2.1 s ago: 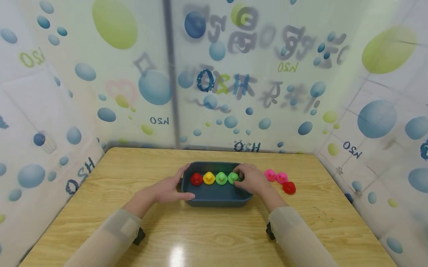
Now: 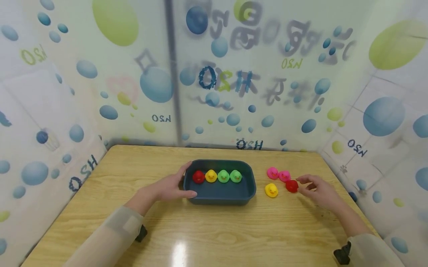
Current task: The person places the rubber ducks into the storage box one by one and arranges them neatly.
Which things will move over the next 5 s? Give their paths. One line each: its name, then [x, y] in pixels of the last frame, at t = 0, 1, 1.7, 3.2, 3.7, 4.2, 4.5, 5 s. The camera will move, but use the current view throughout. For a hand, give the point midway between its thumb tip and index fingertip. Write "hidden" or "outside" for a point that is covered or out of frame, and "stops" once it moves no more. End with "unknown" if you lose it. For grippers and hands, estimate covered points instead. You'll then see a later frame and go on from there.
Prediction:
red rubber duck: [292, 186] [292, 191] [291, 192] [223, 182] [206, 187] [199, 189] stops
right hand: [294, 185] [290, 193] [288, 192] [219, 183] [203, 186] [196, 189] stops

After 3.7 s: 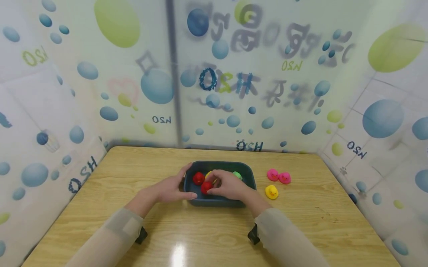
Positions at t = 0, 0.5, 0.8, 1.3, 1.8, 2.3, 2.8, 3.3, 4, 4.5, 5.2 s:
right hand: [203, 188] [197, 190] [196, 190] [197, 190] [215, 187] [241, 191] [266, 197] [273, 194] [270, 195] stops

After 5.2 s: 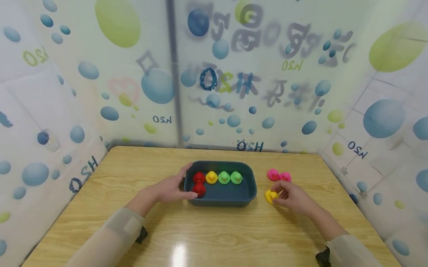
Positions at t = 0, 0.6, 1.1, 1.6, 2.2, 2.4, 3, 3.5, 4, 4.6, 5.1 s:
yellow rubber duck: [272, 196] [277, 195] [270, 190] [250, 185] [230, 185] [223, 185] [214, 188] [213, 192] stops
right hand: [269, 198] [273, 195] [266, 191] [248, 187] [226, 186] [220, 185] [210, 187] stops

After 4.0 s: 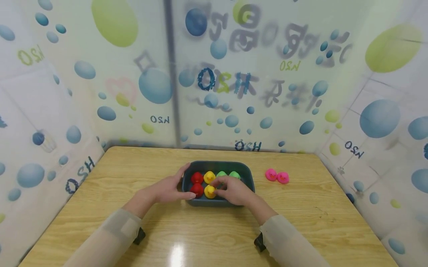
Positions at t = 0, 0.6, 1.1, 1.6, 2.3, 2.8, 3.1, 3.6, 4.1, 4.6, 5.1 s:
pink rubber duck: [283, 177] [283, 177] [283, 177] [283, 177] [283, 177] [283, 177] [283, 177] [283, 178] [283, 179] [284, 182] [283, 186]
right hand: [209, 190] [208, 190] [208, 189] [214, 185] [245, 188] [265, 191] [279, 186] [281, 179] [281, 179] [282, 184] [281, 188]

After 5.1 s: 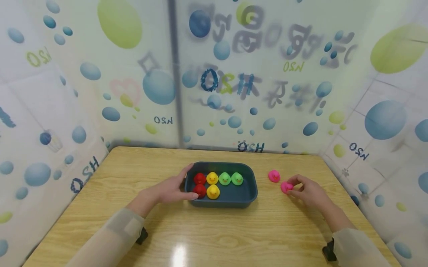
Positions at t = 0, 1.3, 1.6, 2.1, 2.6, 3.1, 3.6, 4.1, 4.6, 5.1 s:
pink rubber duck: [286, 188] [272, 187] [264, 184] [249, 182] [237, 184] [230, 185] [229, 190] stops
right hand: [284, 189] [271, 188] [263, 186] [246, 183] [234, 184] [226, 185] [225, 190] stops

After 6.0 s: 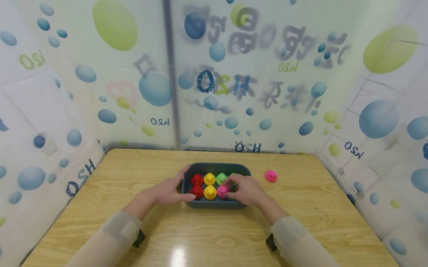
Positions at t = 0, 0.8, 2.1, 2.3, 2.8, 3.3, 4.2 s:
pink rubber duck: [271, 176] [271, 176] [271, 176] [271, 176] [271, 175] [270, 179] [269, 187]
right hand: [220, 192] [225, 184] [272, 179] [270, 176] [268, 176] [269, 179] [267, 190]

